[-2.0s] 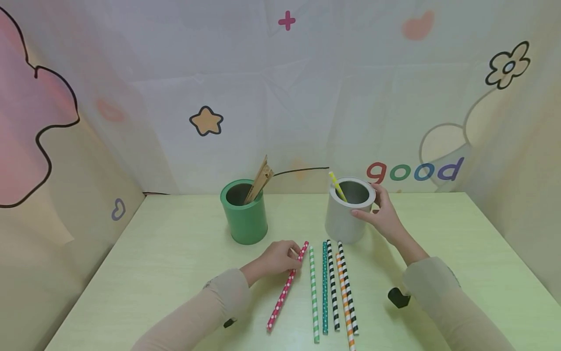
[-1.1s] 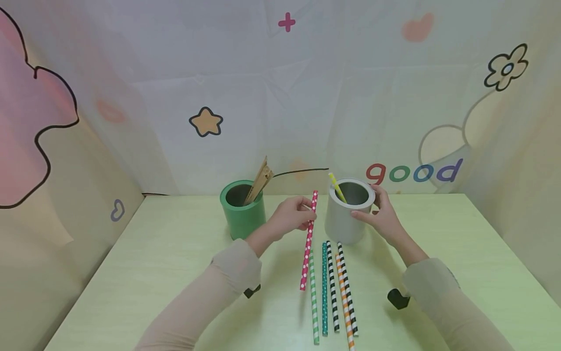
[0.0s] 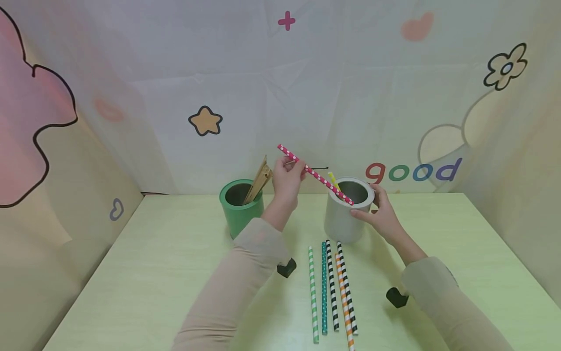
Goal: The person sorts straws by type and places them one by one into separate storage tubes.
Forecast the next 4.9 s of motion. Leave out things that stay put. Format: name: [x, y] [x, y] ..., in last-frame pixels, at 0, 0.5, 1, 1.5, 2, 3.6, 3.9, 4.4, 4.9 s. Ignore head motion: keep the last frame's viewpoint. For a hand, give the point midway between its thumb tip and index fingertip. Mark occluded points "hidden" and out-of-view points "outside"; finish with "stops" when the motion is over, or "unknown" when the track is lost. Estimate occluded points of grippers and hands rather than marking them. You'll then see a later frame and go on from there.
pink polka-dot straw: [316, 175] [323, 179] [334, 189] stops
left hand: [302, 160] [310, 163] [324, 174] [331, 184] [332, 187] [313, 224] [312, 235] [315, 249] [315, 257]

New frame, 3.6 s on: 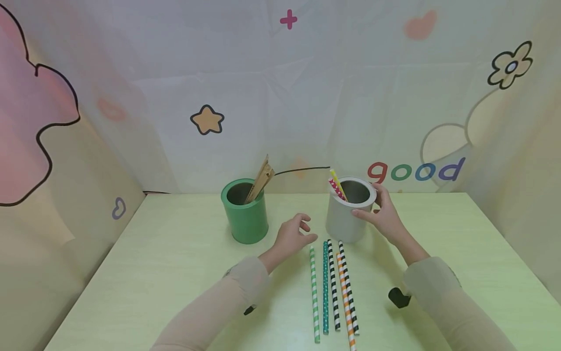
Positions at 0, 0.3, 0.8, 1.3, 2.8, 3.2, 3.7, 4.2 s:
light green striped straw: [315, 294] [315, 294] [315, 294] [314, 294] [298, 284] [303, 260] [319, 220] [315, 176]
left hand: [314, 224] [313, 235] [317, 249] [317, 256] [310, 253] [314, 232] [321, 195] [308, 161]

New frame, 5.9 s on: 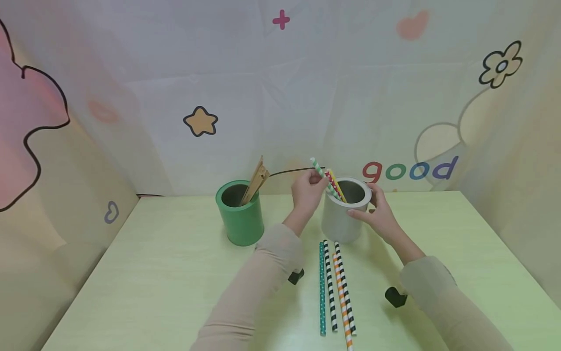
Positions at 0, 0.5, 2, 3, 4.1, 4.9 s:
teal dotted straw: [322, 289] [322, 289] [322, 289] [322, 289] [306, 289] [305, 275]
left hand: [325, 176] [331, 181] [318, 204] [321, 243] [316, 251] [317, 239]

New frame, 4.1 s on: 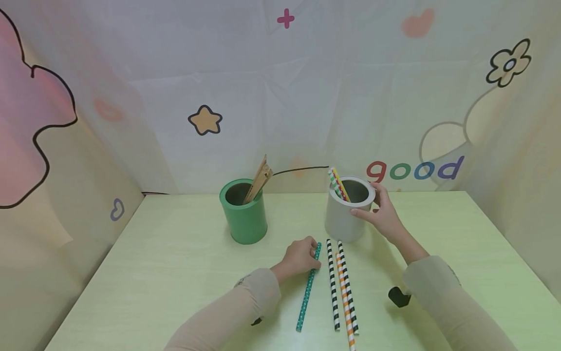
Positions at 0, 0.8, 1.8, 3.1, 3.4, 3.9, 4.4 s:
teal dotted straw: [309, 288] [308, 274] [319, 214] [318, 168] [327, 178] [335, 186] [337, 187]
left hand: [319, 251] [321, 239] [320, 183] [306, 152] [315, 160] [329, 175] [328, 179]

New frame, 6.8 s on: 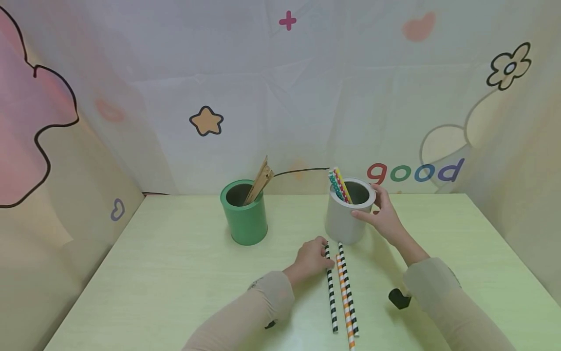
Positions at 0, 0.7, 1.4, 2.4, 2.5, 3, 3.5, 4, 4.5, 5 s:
black and white striped straw: [330, 287] [319, 285] [313, 266] [317, 201] [318, 196] [321, 170] [322, 168] [331, 181] [337, 189] [338, 189]
left hand: [330, 248] [325, 250] [323, 231] [316, 173] [315, 168] [312, 150] [312, 152] [322, 166] [332, 180] [335, 185]

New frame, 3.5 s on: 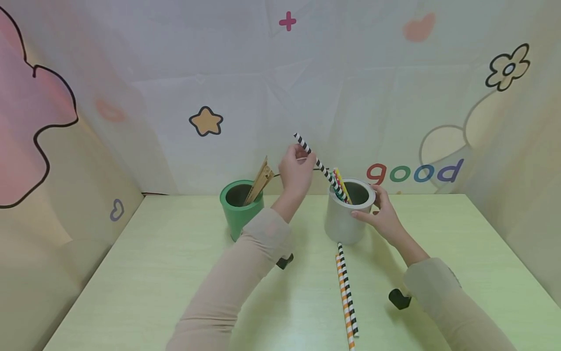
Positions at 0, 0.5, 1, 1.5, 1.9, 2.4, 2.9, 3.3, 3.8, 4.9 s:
black and white striped straw: [322, 169] [331, 181] [337, 189] stops
orange striped straw: [345, 304] [345, 304] [345, 304] [345, 304] [345, 304] [345, 304] [345, 304] [345, 304] [345, 304] [313, 298]
left hand: [312, 152] [321, 166] [331, 180] [335, 185] [330, 185] [329, 206] [334, 232] [338, 248] [339, 257] [323, 257]

